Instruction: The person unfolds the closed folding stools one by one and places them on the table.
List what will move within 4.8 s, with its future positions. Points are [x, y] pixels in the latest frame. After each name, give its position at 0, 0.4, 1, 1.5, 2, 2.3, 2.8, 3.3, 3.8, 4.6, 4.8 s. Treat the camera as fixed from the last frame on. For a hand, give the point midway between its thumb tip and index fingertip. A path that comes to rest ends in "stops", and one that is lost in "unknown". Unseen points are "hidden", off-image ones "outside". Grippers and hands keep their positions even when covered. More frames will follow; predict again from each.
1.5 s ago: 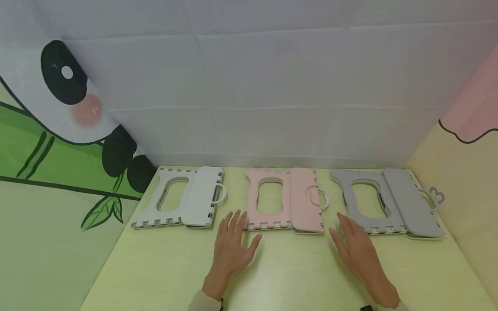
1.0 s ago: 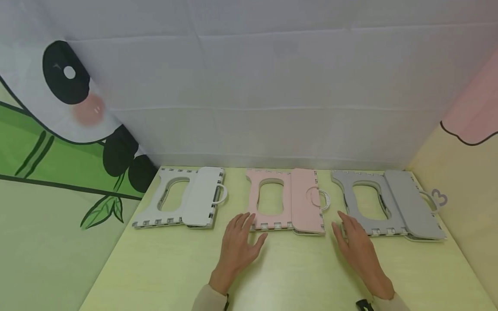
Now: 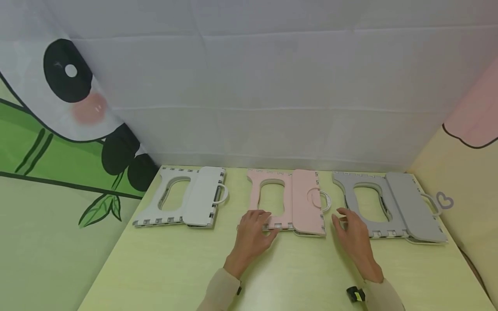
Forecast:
right hand: [327, 213] [326, 209] [323, 204] [319, 201] [319, 199] [319, 200] [319, 199] [320, 200] [320, 197] [324, 190] [324, 190]

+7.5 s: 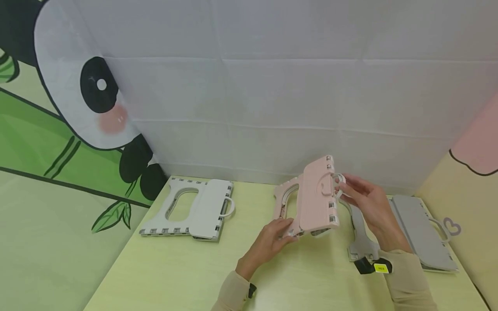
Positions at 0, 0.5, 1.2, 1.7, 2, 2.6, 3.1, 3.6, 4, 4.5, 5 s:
right hand: [335, 180] [330, 173] [324, 166] [318, 162] [315, 161] [309, 159] [304, 158] [302, 159] [301, 164] [307, 167] [308, 175]

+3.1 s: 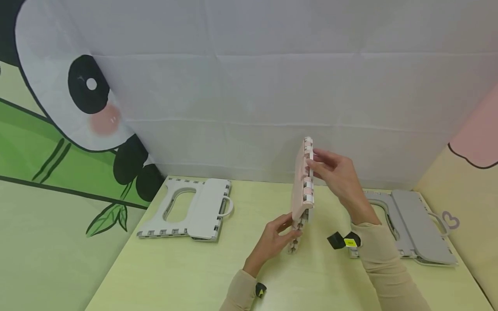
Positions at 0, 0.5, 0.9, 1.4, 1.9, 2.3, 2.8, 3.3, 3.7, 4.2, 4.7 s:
right hand: [303, 156] [301, 157] [300, 162] [306, 165] [308, 173] [310, 179] [311, 190] [309, 199] [307, 207] [303, 216] [299, 223]

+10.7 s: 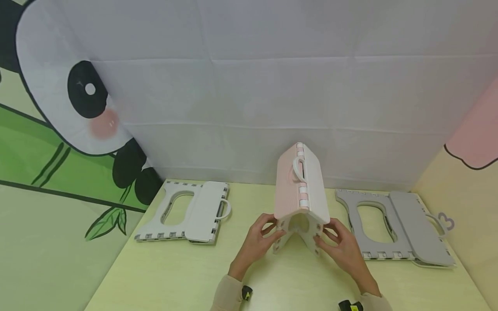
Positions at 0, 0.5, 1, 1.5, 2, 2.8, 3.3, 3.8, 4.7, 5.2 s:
left hand: [276, 225] [275, 225] [274, 224] [272, 224] [272, 223] [273, 224] [273, 223] [270, 218] [268, 210] [273, 208]
right hand: [309, 230] [311, 230] [312, 230] [314, 230] [314, 230] [315, 230] [314, 229] [317, 225] [329, 216] [328, 214]

